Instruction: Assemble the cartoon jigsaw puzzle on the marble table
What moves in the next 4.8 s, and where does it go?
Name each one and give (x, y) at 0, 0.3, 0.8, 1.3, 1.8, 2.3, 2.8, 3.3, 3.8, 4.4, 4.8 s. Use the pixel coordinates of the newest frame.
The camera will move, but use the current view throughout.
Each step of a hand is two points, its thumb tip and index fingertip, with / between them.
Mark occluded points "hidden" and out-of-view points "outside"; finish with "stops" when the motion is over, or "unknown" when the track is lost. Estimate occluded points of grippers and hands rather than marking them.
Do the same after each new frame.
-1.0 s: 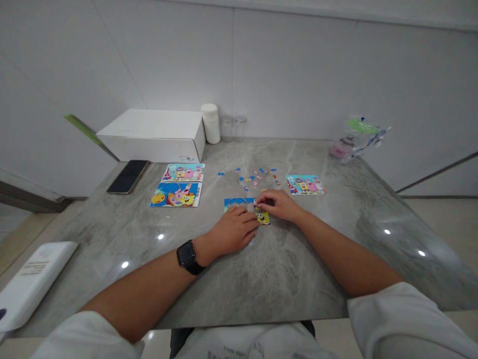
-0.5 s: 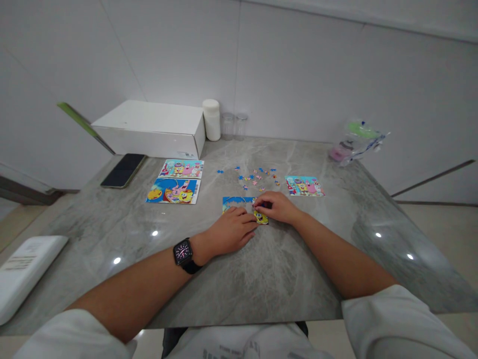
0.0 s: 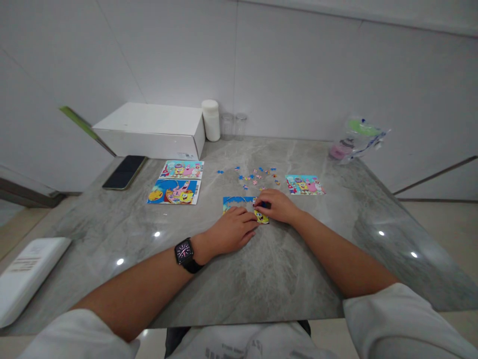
blue jigsaw piece: (255, 205) (255, 205) (255, 205) (255, 205) (255, 205) (255, 206) (254, 205) (255, 203) (255, 202) (255, 201) (265, 189)
left hand: (256, 234)/(261, 227) (255, 232)/(260, 227) (254, 233)/(259, 227) (255, 233)/(260, 227) (254, 232)/(260, 227) (254, 233)/(260, 226) (254, 231)/(259, 225) (254, 230)/(260, 225) (253, 225)/(260, 224) (254, 224)/(257, 223) (231, 191)/(230, 189)
right hand: (255, 208)/(255, 208) (255, 208)/(257, 207) (255, 208)/(255, 209) (256, 208)/(254, 208) (255, 208)/(254, 205) (256, 209)/(255, 208) (256, 208)/(255, 207) (256, 205)/(256, 205) (259, 203)/(255, 202) (259, 202)/(255, 203) (267, 192)/(261, 190)

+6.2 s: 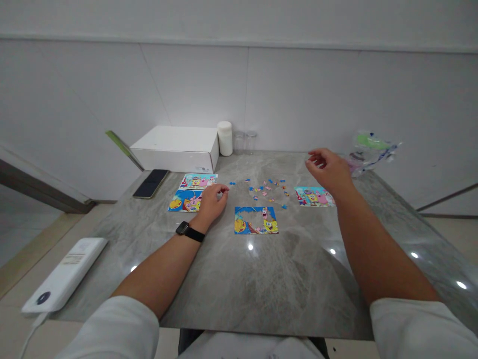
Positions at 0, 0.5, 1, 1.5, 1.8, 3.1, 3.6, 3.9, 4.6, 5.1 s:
small multicolored jigsaw piece: hidden hidden (285, 187) (285, 187) (284, 188) (271, 210) (269, 216) (269, 216) (269, 216) (274, 210)
left hand: (226, 193)/(228, 192) (226, 194)/(229, 193) (225, 195)/(229, 194) (225, 196)/(229, 194) (226, 196)/(230, 195) (272, 254)/(279, 241) (272, 256)/(278, 242) stops
right hand: (305, 162)/(307, 156) (292, 161)/(292, 160) (293, 189)/(290, 187) (289, 188)/(286, 187) (286, 190)/(283, 189) (272, 211)/(270, 212) (271, 215)/(269, 216) (271, 218)/(269, 219) (269, 219)/(269, 220) (273, 213)/(273, 215)

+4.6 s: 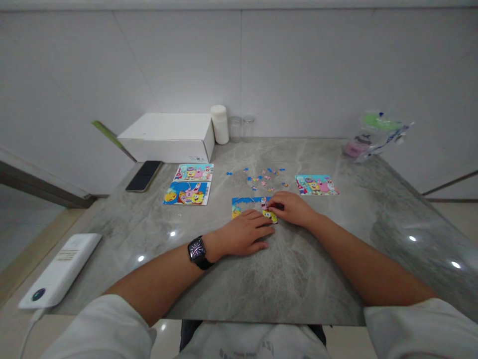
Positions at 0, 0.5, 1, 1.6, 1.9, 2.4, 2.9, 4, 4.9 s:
left hand: (270, 248)/(276, 234) (270, 248)/(277, 235) (269, 246)/(275, 236) (269, 244)/(269, 236) (270, 243)/(268, 236) (267, 237)/(268, 230) (239, 184)/(236, 191) (238, 194)/(240, 189) (238, 194)/(240, 191)
right hand: (268, 209)/(267, 210) (272, 203)/(272, 205) (271, 208)/(272, 210) (271, 206)/(272, 209) (271, 206)/(271, 208) (271, 206)/(271, 208) (271, 205)/(270, 207) (275, 155)/(277, 159) (285, 187)/(282, 185)

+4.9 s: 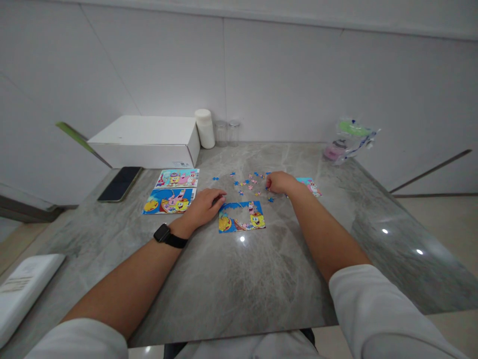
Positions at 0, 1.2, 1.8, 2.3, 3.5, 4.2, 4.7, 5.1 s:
yellow patterned jigsaw piece: (268, 187) (238, 196) (233, 198) (234, 200) (236, 204) (243, 201) (253, 203) (252, 203)
left hand: (224, 199)/(227, 196) (232, 201)/(231, 202) (233, 201)/(230, 206) (228, 198)/(229, 203) (233, 204)/(232, 210) (236, 209)/(236, 210) (251, 245)/(260, 230) (252, 251)/(263, 232)
right hand: (272, 191)/(268, 188) (241, 196)/(239, 197) (234, 196)/(233, 193) (235, 200)/(235, 197) (238, 194)/(235, 196) (243, 206)/(242, 203) (256, 206)/(255, 206) (255, 208)/(255, 206)

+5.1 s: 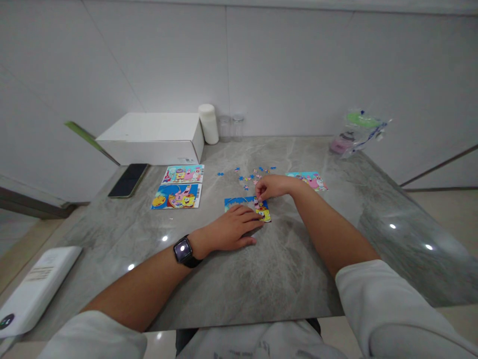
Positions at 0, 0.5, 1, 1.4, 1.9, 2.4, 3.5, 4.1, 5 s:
yellow patterned jigsaw piece: (258, 197) (258, 197) (252, 200) (250, 200) (250, 200) (249, 200) (271, 182) stops
left hand: (258, 244)/(268, 226) (258, 243)/(267, 227) (257, 243)/(266, 230) (257, 242)/(266, 230) (257, 242)/(265, 230) (257, 242)/(264, 230) (257, 242)/(267, 225) (257, 241)/(265, 225) (256, 236)/(257, 229)
right hand: (260, 202)/(260, 201) (260, 202)/(260, 201) (254, 201)/(252, 202) (254, 202)/(251, 203) (253, 201)/(251, 202) (252, 201)/(250, 203) (271, 168)/(270, 169) (276, 163)/(275, 164) (277, 166)/(275, 167)

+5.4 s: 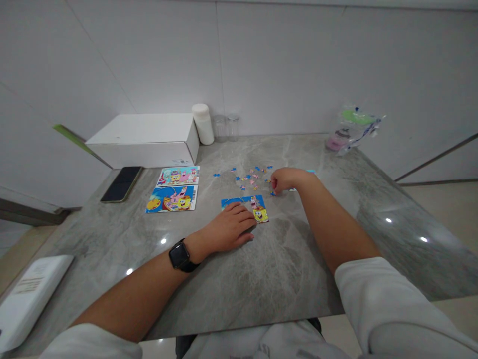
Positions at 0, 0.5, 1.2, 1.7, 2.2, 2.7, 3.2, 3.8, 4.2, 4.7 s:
blue jigsaw piece: (273, 192) (269, 193) (257, 196) (254, 199) (254, 199) (259, 195) (274, 192) stops
right hand: (277, 195)/(275, 191) (273, 196)/(270, 194) (261, 202)/(259, 200) (261, 202)/(258, 202) (260, 202)/(257, 203) (264, 199)/(262, 197) (278, 194)/(275, 193) (278, 178)/(274, 177) (280, 165)/(277, 165) (274, 168)/(270, 165)

